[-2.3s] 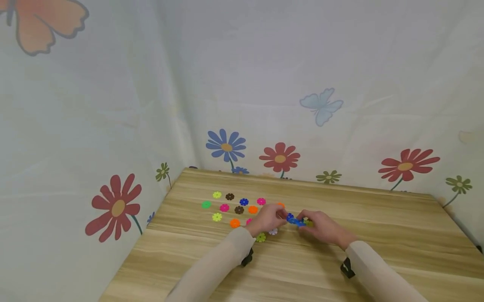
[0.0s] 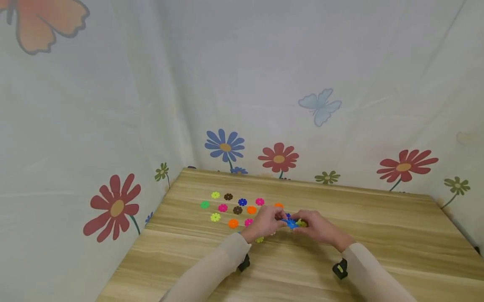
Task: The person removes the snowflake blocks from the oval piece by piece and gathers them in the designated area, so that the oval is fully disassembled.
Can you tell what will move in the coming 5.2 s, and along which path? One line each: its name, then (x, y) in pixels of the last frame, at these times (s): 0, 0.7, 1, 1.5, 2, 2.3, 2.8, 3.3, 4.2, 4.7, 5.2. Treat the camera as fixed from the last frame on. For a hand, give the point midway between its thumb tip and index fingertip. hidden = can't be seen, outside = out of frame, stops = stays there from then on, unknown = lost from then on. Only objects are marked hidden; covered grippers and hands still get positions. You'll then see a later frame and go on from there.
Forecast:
light blue snowflake block: (287, 221) (276, 218) (273, 217) (281, 230) (287, 232) stops
light blue snowflake block: (293, 224) (297, 222) (299, 222) (302, 221) (303, 220) (302, 220) (303, 221) (300, 223) (294, 224) (293, 224) (289, 223)
yellow snowflake block: (301, 223) (306, 222) (308, 222) (310, 220) (310, 219) (310, 219) (311, 221) (308, 223) (302, 225) (301, 224) (297, 223)
left hand: (281, 221) (274, 219) (271, 217) (277, 228) (282, 230) (281, 230) (281, 228) (280, 224) (285, 222) (285, 221) (281, 220)
right hand: (285, 223) (290, 221) (292, 221) (295, 219) (296, 219) (296, 218) (296, 219) (293, 221) (287, 224) (286, 223) (291, 222)

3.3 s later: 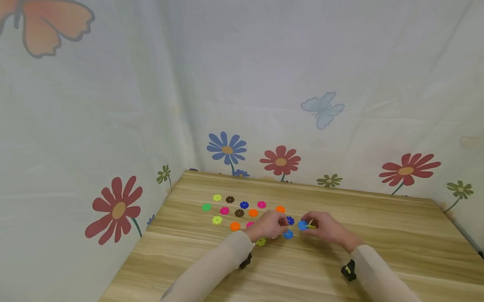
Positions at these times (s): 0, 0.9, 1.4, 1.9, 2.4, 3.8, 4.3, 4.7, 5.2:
light blue snowflake block: (302, 226) (296, 227) (295, 227) (292, 226) (290, 227) (286, 226) (284, 239) (287, 245) (287, 247)
yellow snowflake block: (311, 226) (305, 228) (304, 227) (299, 226) (297, 226) (298, 227) (303, 226) (308, 226) (310, 225)
left hand: (282, 227) (287, 225) (287, 224) (283, 223) (284, 224) (278, 224) (279, 235) (282, 241) (282, 245)

